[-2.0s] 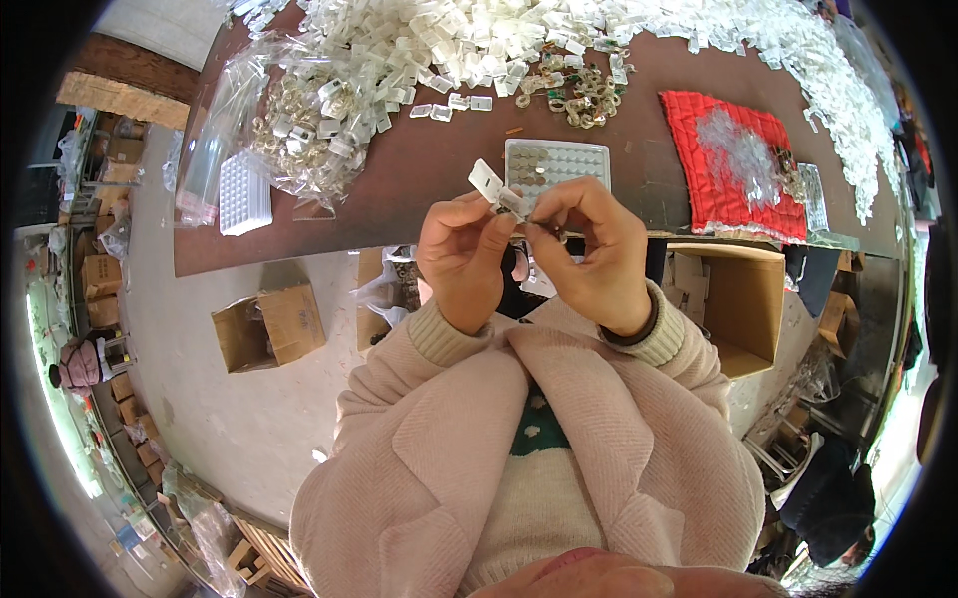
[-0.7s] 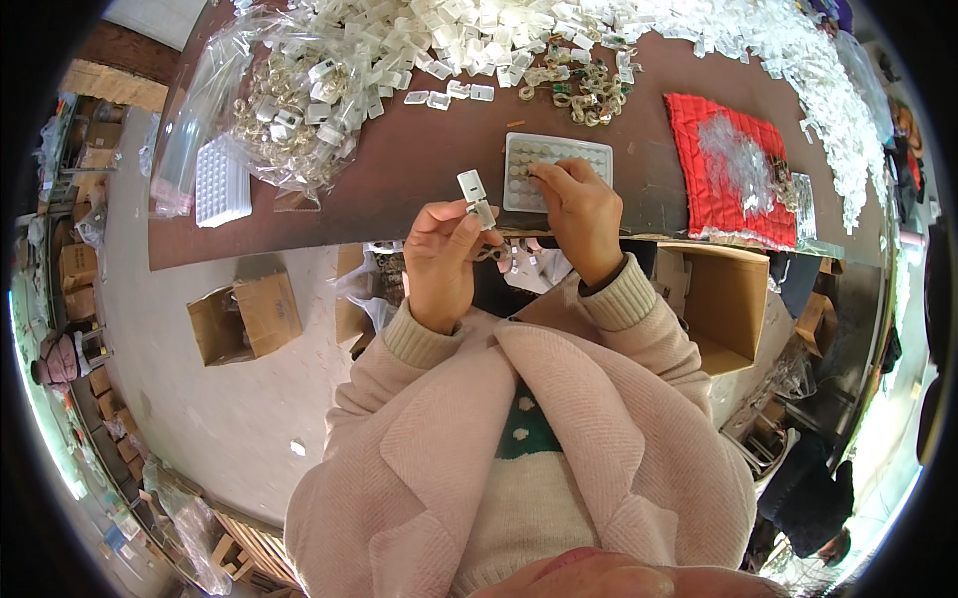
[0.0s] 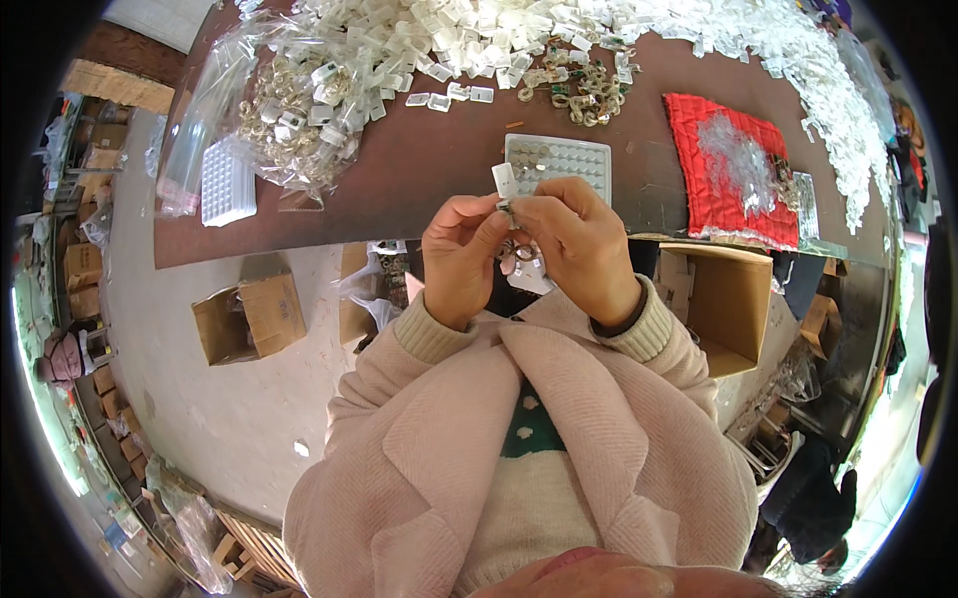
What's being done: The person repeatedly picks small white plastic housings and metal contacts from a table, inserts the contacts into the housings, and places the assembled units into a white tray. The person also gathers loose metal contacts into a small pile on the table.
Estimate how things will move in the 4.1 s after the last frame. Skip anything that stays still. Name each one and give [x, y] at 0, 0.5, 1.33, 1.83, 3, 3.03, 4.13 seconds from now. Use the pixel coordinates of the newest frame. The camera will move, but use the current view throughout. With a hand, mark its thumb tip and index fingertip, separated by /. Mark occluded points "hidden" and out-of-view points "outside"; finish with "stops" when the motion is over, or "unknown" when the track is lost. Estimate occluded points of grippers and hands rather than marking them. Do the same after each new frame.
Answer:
white hinged plastic housing: [506, 191] [509, 191] [500, 191] [503, 192] [500, 216] [499, 217] [522, 218]
coiled wire light with metal contact: [518, 251] [517, 257] [513, 249] [513, 259] [507, 264] [510, 272] [546, 260]
left hand: [492, 216]/[492, 200] [494, 216]/[495, 205] [483, 211]/[484, 199] [485, 215]/[490, 203] [470, 211]/[497, 194] [469, 213]/[497, 194] [499, 208]/[518, 221]
right hand: [530, 224]/[523, 207] [529, 224]/[514, 210] [531, 198]/[529, 185] [523, 233]/[521, 209] [517, 231]/[510, 220] [518, 234]/[510, 221] [709, 200]/[709, 186]

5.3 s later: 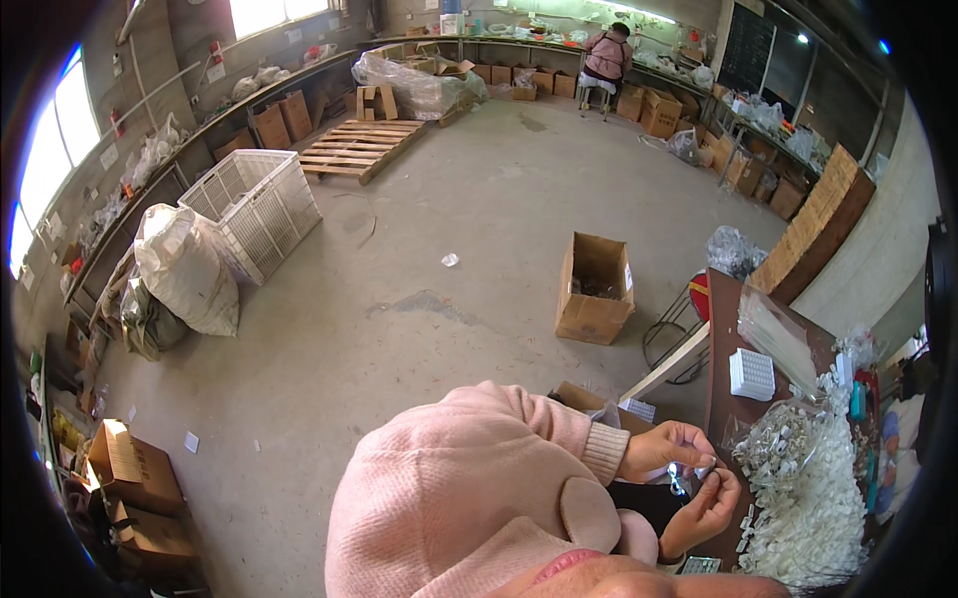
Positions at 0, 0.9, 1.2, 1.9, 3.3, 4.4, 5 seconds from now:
white hinged plastic housing: [708, 465] [700, 549] [780, 481] [794, 454] stops
white hinged plastic housing: [748, 515] [748, 515] [748, 515] [703, 569] [715, 580] [721, 548] [723, 546]
coiled wire light with metal contact: [678, 478] [688, 550] [775, 477] hidden hidden hidden hidden
coiled wire light with metal contact: hidden hidden hidden hidden [725, 589] [709, 567] [705, 563]
left hand: [704, 461]/[707, 457] [707, 541]/[720, 538] [782, 488]/[794, 487] [701, 554]/[707, 556] [699, 580]/[714, 578] [702, 553]/[718, 547] [700, 555]/[720, 543]
right hand: [717, 477]/[714, 472] [676, 581]/[687, 579] outside/[685, 597] [687, 587]/[706, 583] outside [705, 576]/[721, 573] [699, 568]/[716, 564]

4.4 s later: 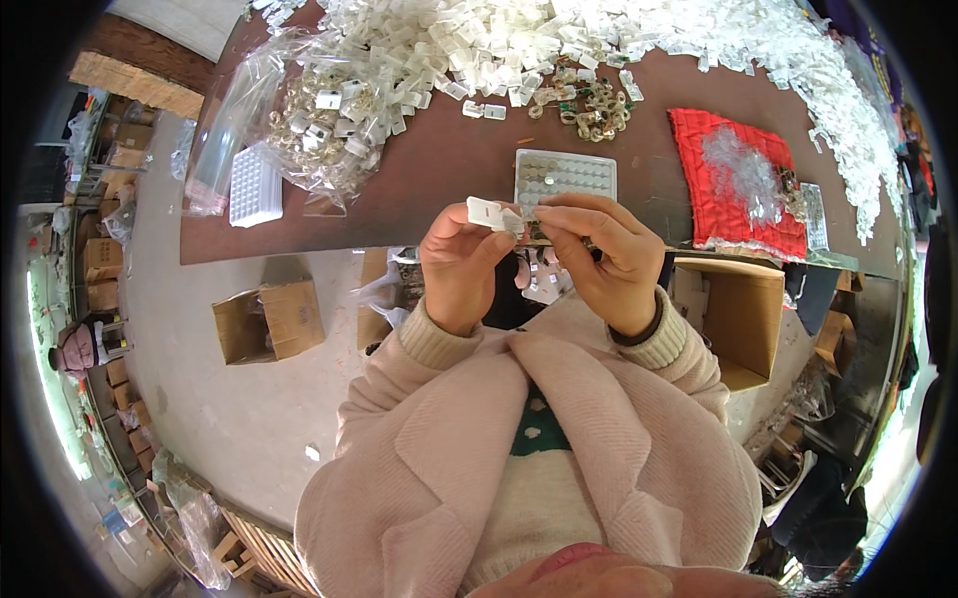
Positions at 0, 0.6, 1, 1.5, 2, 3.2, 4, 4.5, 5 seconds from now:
white hinged plastic housing: [495, 215] [490, 222] [492, 206] [486, 204] [471, 206] [499, 191] [512, 204] stops
coiled wire light with metal contact: [533, 233] [524, 246] [548, 243] [538, 246] [494, 259] [510, 248] [514, 262] [507, 263] [501, 264]
left hand: [508, 242]/[495, 213] [510, 251]/[486, 223] [505, 239]/[480, 219] [483, 228]/[470, 216] [465, 223]/[463, 211] [492, 209]/[491, 196] [496, 219]/[505, 212] stops
right hand: [551, 227]/[544, 210] [533, 248]/[525, 226] [529, 242]/[529, 215] [517, 241]/[535, 218] [583, 188]/[581, 177] [544, 183]/[547, 173] [530, 210]/[524, 194] [526, 217]/[521, 206] [521, 218]/[526, 196]

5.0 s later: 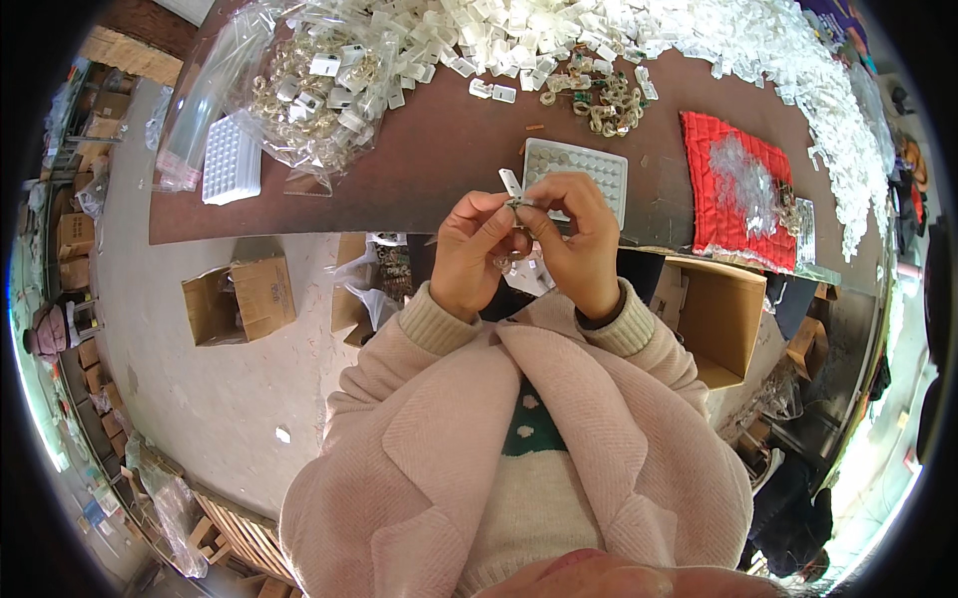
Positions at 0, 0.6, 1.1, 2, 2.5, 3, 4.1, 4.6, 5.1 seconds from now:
white hinged plastic housing: [513, 193] [509, 192] [494, 190] [505, 194] [521, 216] [507, 219] [531, 228] [546, 237] [547, 240]
coiled wire light with metal contact: [503, 259] [509, 256] [502, 246] [510, 267] [502, 275] [517, 273] [535, 274] [528, 280] [520, 280]
left hand: [500, 211]/[503, 203] [495, 209]/[502, 198] [478, 202]/[488, 195] [489, 210]/[497, 201] [497, 220]/[509, 209] [481, 216]/[511, 196] [528, 219]/[540, 211] [531, 227]/[542, 220] [535, 237]/[536, 224]
right hand: [527, 211]/[536, 189] [532, 199]/[538, 178] [537, 180]/[533, 165] [528, 234]/[521, 209] [536, 211]/[539, 196] [530, 238]/[525, 229] [702, 202]/[704, 193] [569, 254]/[556, 210] [578, 246]/[576, 239]

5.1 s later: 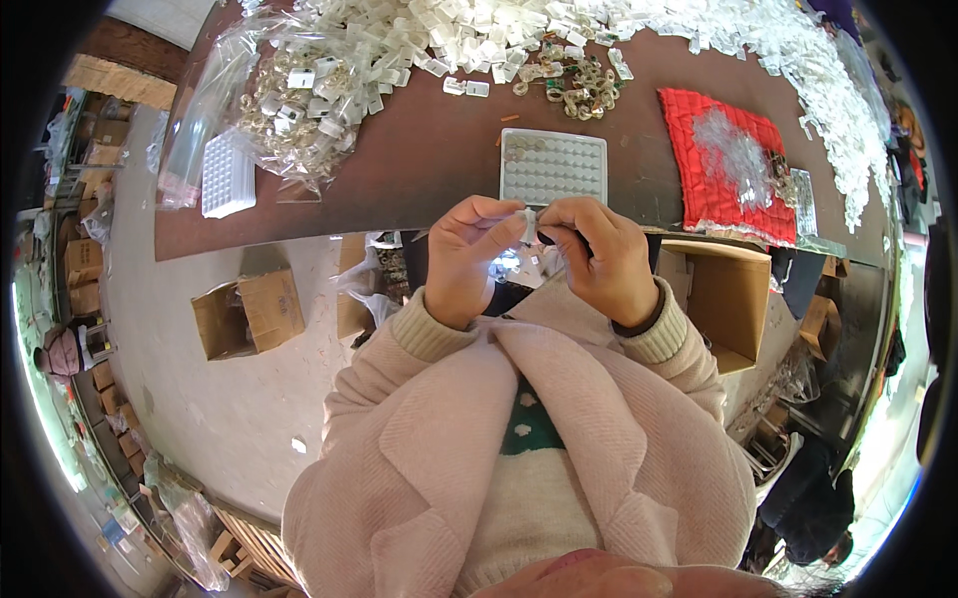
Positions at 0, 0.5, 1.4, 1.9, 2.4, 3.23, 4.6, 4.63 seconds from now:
white hinged plastic housing: [528, 226] [327, 119] [302, 81] stops
white hinged plastic housing: [465, 87] [465, 87] [482, 90] [545, 201] [521, 199] [488, 189] stops
coiled wire light with metal contact: [501, 266] [296, 160] hidden hidden hidden hidden hidden hidden
coiled wire light with metal contact: hidden hidden hidden hidden [649, 75] [533, 230] [545, 217] [546, 216]
left hand: [514, 222]/[514, 210] [346, 127]/[332, 111] [473, 114]/[470, 111] [534, 215]/[539, 199] [514, 219]/[515, 201] [508, 199]/[485, 181] [498, 221]/[480, 201] [499, 221]/[481, 202]
right hand: [556, 228]/[553, 221] [545, 218]/[545, 200] [568, 184]/[572, 166] [582, 164]/[578, 148] [653, 69]/[650, 56] [541, 219]/[542, 188] [520, 224]/[523, 201] [523, 222]/[527, 200]

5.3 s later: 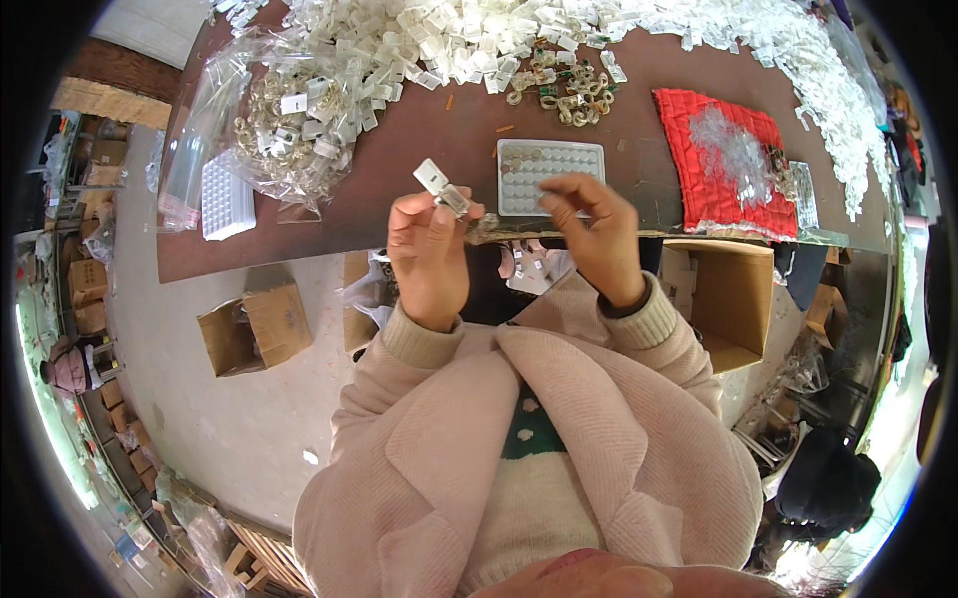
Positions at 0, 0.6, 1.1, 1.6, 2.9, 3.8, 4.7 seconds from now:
white hinged plastic housing: [442, 188] [471, 193] [489, 185] [479, 183] [482, 195] [491, 217] [511, 222]
coiled wire light with metal contact: [482, 227] [486, 249] [497, 249] [489, 252] [480, 267] [482, 270] [509, 261]
left hand: [442, 214]/[434, 199] [462, 214]/[458, 200] [474, 213]/[474, 198] [472, 212]/[471, 200] [466, 220]/[472, 206] [461, 220]/[485, 197] [490, 210]/[505, 218]
right hand: [545, 202]/[544, 190] [539, 154]/[533, 145] [517, 219]/[502, 192] [510, 220]/[489, 191] [505, 233]/[493, 210] [505, 234]/[500, 222] [703, 178]/[707, 171]

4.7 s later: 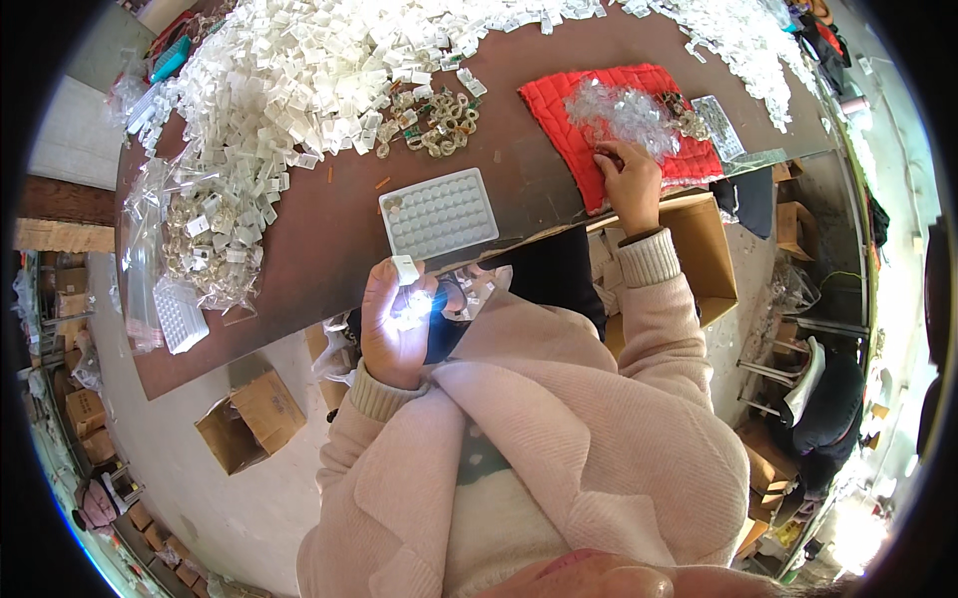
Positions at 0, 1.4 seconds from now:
white hinged plastic housing: [404, 271] [424, 280]
coiled wire light with metal contact: [413, 306] [430, 316]
left hand: [381, 267]/[398, 269] [408, 284]/[408, 270]
right hand: [601, 154]/[603, 144] [439, 270]/[432, 264]

